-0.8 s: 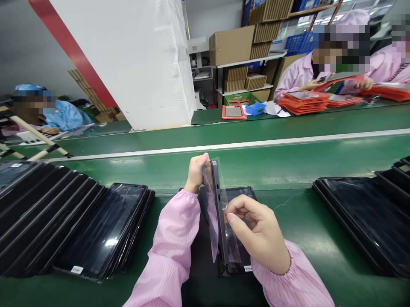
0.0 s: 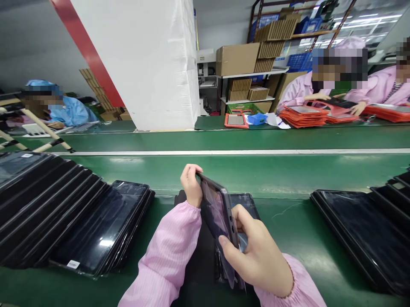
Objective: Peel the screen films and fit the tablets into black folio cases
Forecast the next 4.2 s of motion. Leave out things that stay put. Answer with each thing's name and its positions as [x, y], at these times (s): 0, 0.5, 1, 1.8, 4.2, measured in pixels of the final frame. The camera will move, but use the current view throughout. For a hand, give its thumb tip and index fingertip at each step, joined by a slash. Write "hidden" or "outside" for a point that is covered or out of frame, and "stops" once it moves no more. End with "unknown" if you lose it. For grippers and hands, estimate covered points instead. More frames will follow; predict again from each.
gray tablet with protective film: [219, 226] [198, 221] [202, 224] [200, 227] [219, 232]
left hand: [196, 166]/[200, 172] [189, 147]/[194, 163] [185, 151]/[194, 169] [166, 201]/[186, 205] unknown
right hand: [223, 237]/[233, 236] [212, 279]/[212, 282] [210, 291]/[213, 287] [219, 229]/[218, 221] [228, 228]/[218, 212]

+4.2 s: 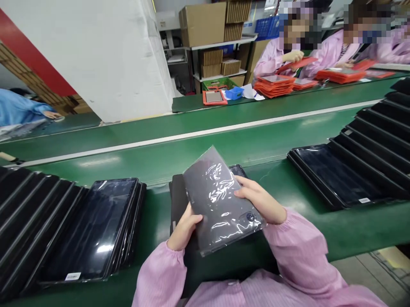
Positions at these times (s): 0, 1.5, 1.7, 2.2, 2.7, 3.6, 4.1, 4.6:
gray tablet with protective film: [221, 200] [193, 210] stops
clear screen film with white label: hidden [244, 201] [244, 201] [244, 201] [252, 196] [254, 188] [245, 186] [258, 193]
right hand: [231, 194]/[218, 184] [230, 192]/[227, 182] [243, 171]/[243, 165] [242, 169]/[243, 168] [251, 168]/[250, 171] [257, 163]/[258, 168] [257, 163]/[258, 168] [274, 177]/[279, 182]

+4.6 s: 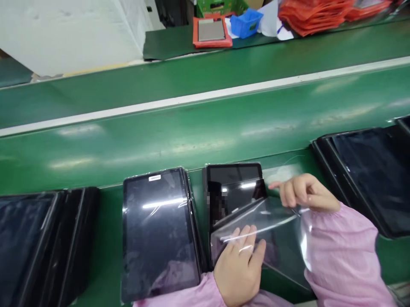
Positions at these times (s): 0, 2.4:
gray tablet with protective film: [240, 213] [259, 272]
right hand: [296, 200]/[301, 204] [252, 277]/[274, 271]

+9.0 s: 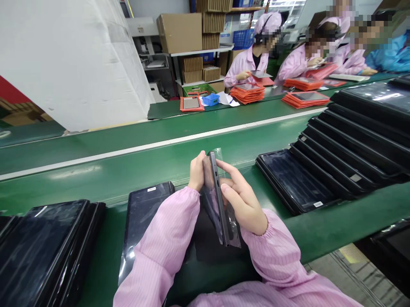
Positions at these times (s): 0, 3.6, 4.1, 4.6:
gray tablet with protective film: [218, 199] [218, 218] [208, 193] [204, 192]
right hand: [220, 184]/[214, 160] [236, 219]/[225, 212] [210, 199]/[205, 175] [209, 194]/[201, 182]

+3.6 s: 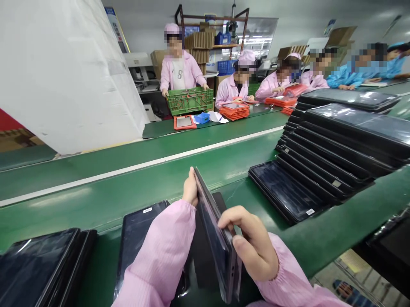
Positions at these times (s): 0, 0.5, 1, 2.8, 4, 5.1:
gray tablet with protective film: [215, 235] [204, 209] [201, 209] [209, 236] [213, 239] [217, 216]
left hand: [193, 162]/[199, 178] [182, 153]/[189, 169] [179, 152]/[187, 169] [178, 146]/[187, 179] [189, 181]/[204, 177] [221, 263]/[218, 249]
right hand: [229, 233]/[219, 227] [205, 215]/[199, 192] [204, 210]/[196, 199] [179, 199]/[179, 217] [222, 192]/[211, 204] unknown

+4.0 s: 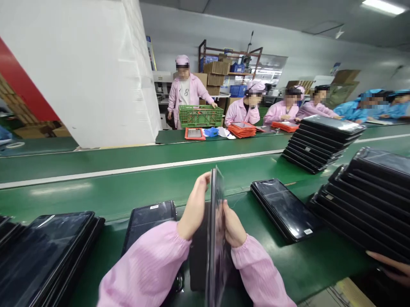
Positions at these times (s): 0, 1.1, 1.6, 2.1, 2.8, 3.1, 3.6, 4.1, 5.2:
gray tablet with protective film: [216, 239] [220, 220] [220, 220] [220, 220] [229, 231] [240, 229] [221, 242] [214, 240] [146, 257]
black folio case: [199, 256] [199, 256] [199, 256] [199, 256] [199, 256] [199, 256] [194, 226] [209, 286] outside
clear screen film with white label: hidden hidden hidden hidden hidden hidden [221, 242] [214, 240] [146, 257]
clear plastic back film: hidden [173, 270] [161, 277] [178, 257] [229, 232] [237, 228] hidden hidden hidden
left hand: [204, 179]/[215, 180] [219, 268]/[217, 255] [217, 266]/[215, 254] [207, 267]/[213, 265] [230, 269]/[231, 261] [216, 261]/[212, 248] [195, 255]/[189, 242] [202, 256]/[191, 240] unknown

